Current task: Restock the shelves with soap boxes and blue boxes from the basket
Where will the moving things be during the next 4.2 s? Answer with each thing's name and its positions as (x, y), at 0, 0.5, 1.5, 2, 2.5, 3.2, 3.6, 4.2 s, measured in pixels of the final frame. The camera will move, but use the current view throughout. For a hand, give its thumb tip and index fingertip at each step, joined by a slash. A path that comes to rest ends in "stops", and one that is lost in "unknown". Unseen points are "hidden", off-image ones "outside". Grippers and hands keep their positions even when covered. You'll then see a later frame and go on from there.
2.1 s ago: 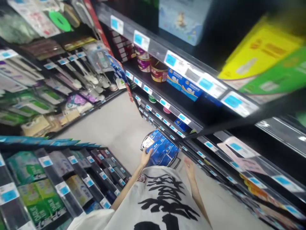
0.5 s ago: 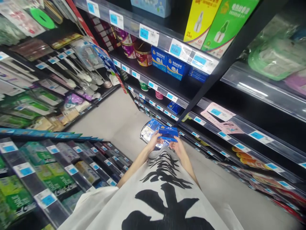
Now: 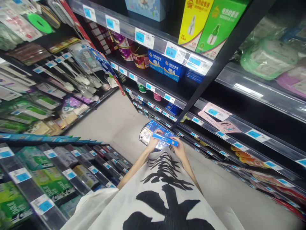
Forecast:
blue mosquito coil box: (165, 139) (166, 138) (168, 103) (184, 88) (188, 85) stops
left hand: (161, 138)/(162, 133) (160, 139)/(161, 134) (149, 119)/(154, 116) (131, 129)/(135, 131) (130, 121)/(135, 122) (132, 129)/(136, 129) (131, 132)/(136, 131) (132, 132)/(137, 132)
right hand: (170, 143)/(171, 139) (169, 142)/(170, 139) (165, 111)/(169, 115) (184, 92)/(183, 94) (189, 91)/(190, 89) (189, 91)/(189, 90) (189, 90)/(189, 91) (191, 90)/(189, 91)

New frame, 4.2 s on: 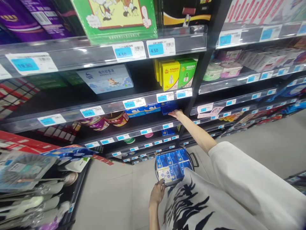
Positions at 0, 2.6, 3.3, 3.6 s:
blue mosquito coil box: (168, 132) (165, 132) (168, 145) (163, 153)
left hand: (164, 185)/(164, 179) (164, 193)/(164, 190) (156, 171)/(159, 166) (154, 169)/(155, 162)
right hand: (174, 109)/(172, 110) (167, 133)/(169, 134) (168, 144)/(167, 146) (164, 146)/(163, 146)

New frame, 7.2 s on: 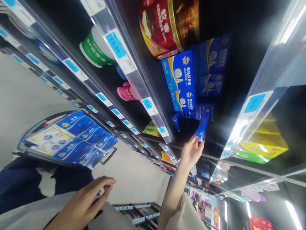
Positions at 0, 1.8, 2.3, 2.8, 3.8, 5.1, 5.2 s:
blue mosquito coil box: (204, 124) (210, 111) (207, 112) hidden hidden hidden hidden
blue mosquito coil box: (91, 158) (91, 158) (91, 158) (91, 158) (90, 156) (99, 168) (102, 167)
left hand: (110, 188)/(116, 186) (105, 183)/(110, 184) (96, 190)/(102, 185) (49, 198)/(48, 196) outside unknown
right hand: (204, 140)/(202, 138) (213, 119)/(214, 114) (210, 121)/(210, 124) (86, 189)/(82, 182) (83, 162)/(92, 164) (102, 170)/(102, 173) (104, 171)/(104, 173)

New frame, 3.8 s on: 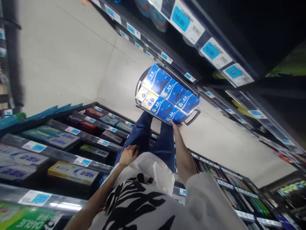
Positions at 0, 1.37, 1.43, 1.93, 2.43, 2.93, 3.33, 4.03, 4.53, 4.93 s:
blue mosquito coil box: (176, 116) (177, 136) (178, 138) (149, 164) hidden hidden hidden hidden hidden hidden
right hand: (171, 120)/(179, 124) (177, 139)/(178, 140) (178, 142)/(179, 143) outside/(151, 199) unknown

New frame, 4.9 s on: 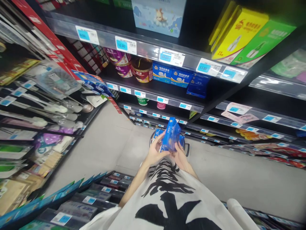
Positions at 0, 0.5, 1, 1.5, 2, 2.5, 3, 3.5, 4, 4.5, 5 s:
blue mosquito coil box: (172, 135) (169, 136) (168, 136) (166, 136) (167, 135) (170, 139) (178, 134) (184, 128) (176, 136) (188, 111) (198, 89)
left hand: (169, 151)/(165, 133) (158, 134)/(154, 124) (155, 133)/(153, 124) (155, 132)/(152, 124) (154, 132)/(153, 125) (160, 137)/(156, 128) (181, 145)/(173, 136) (186, 143)/(178, 124) (168, 133)/(168, 130) (170, 138)/(172, 133) (165, 149)/(168, 147)
right hand: (174, 143)/(171, 144) (164, 151)/(167, 147) (161, 155)/(166, 149) (161, 154)/(165, 149) (161, 153)/(165, 149) (178, 147)/(178, 138) (187, 133)/(182, 132) (187, 129)/(187, 129) (195, 140)/(184, 138) (191, 119)/(192, 119) (199, 96)/(200, 95)

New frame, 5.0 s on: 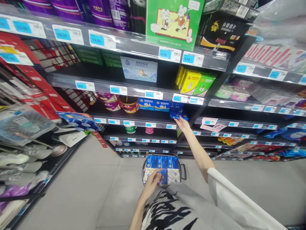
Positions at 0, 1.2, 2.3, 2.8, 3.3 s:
left hand: (161, 173)/(164, 170) (156, 189)/(155, 185) (158, 189)/(153, 185) (159, 187)/(158, 187) (151, 178)/(151, 177)
right hand: (179, 117)/(180, 115) (177, 116)/(178, 116) (167, 186)/(168, 183) (166, 183)/(168, 184) (161, 180)/(165, 181)

